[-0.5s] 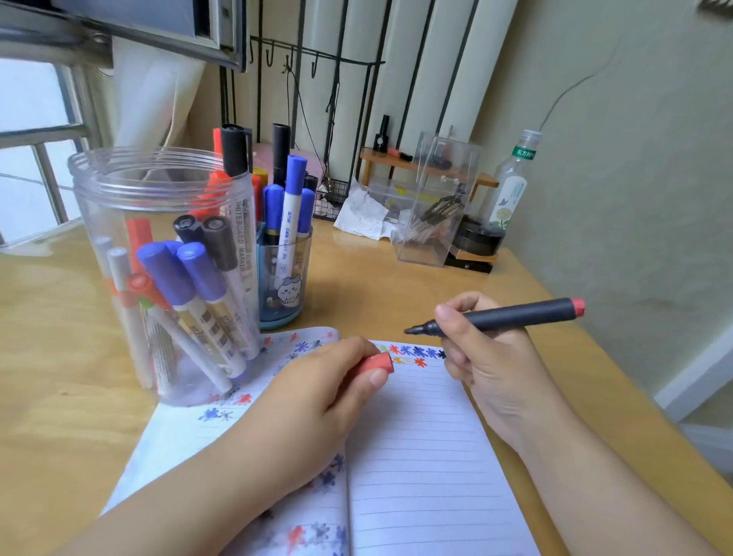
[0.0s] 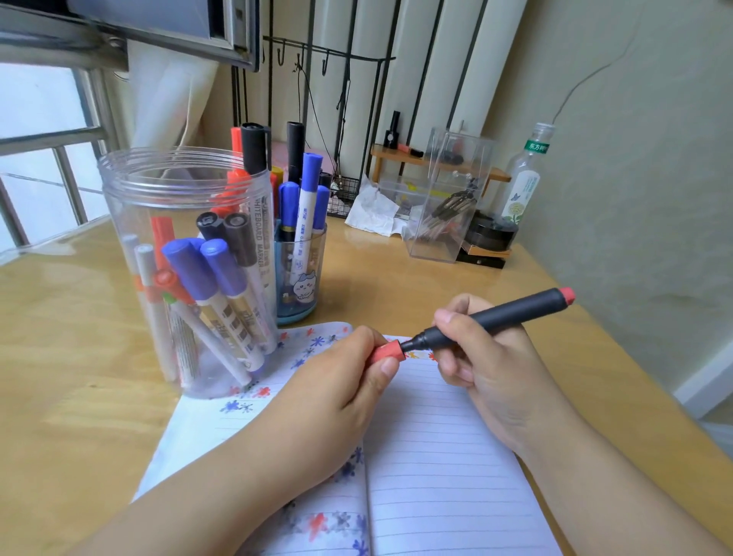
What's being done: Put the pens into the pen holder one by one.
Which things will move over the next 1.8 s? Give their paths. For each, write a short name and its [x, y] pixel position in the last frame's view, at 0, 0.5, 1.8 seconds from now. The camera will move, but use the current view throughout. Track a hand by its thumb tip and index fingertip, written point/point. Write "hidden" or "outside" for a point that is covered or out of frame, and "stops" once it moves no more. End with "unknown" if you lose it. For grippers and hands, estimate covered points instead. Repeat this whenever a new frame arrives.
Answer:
black marker with red end: [493, 320] [469, 325] [192, 46]
red marker cap: [387, 353] [396, 357] outside
left hand: [404, 355]/[384, 384] [413, 365]/[384, 384] [134, 269]/[120, 280]
right hand: [437, 317]/[450, 334] [414, 321]/[442, 349] [198, 11]/[194, 50]

